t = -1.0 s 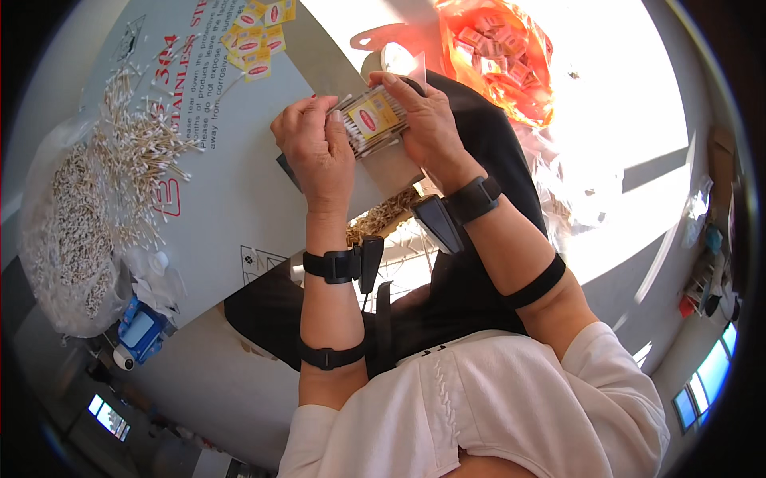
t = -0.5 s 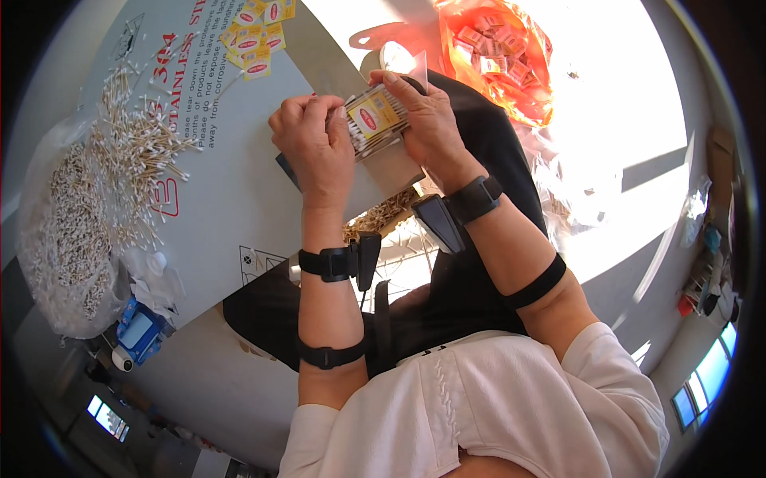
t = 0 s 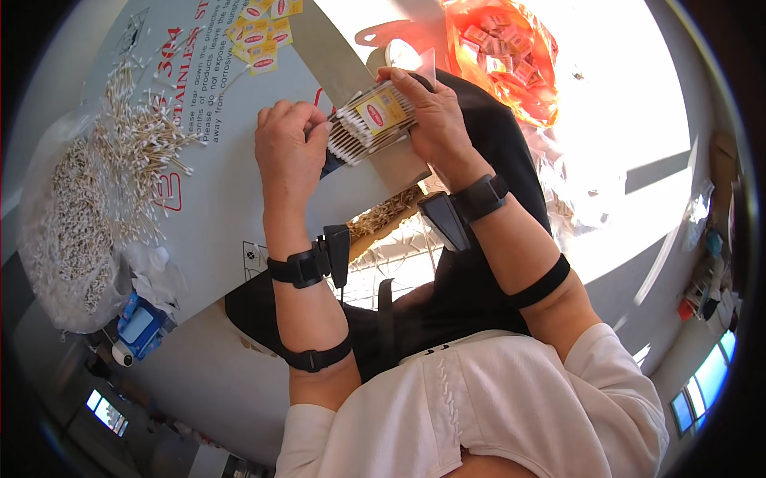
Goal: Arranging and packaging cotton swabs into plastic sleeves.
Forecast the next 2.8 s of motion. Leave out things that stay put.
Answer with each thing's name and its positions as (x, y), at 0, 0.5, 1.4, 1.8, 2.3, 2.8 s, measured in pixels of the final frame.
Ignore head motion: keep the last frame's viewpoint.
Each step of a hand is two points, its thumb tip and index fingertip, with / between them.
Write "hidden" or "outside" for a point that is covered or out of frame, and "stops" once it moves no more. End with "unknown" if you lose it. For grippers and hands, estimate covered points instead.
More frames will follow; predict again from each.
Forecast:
left hand: (321, 126)/(318, 123) (311, 120)/(314, 116) (329, 102)/(332, 103) (341, 144)/(336, 130) (368, 164)/(362, 164) (363, 167)/(357, 167)

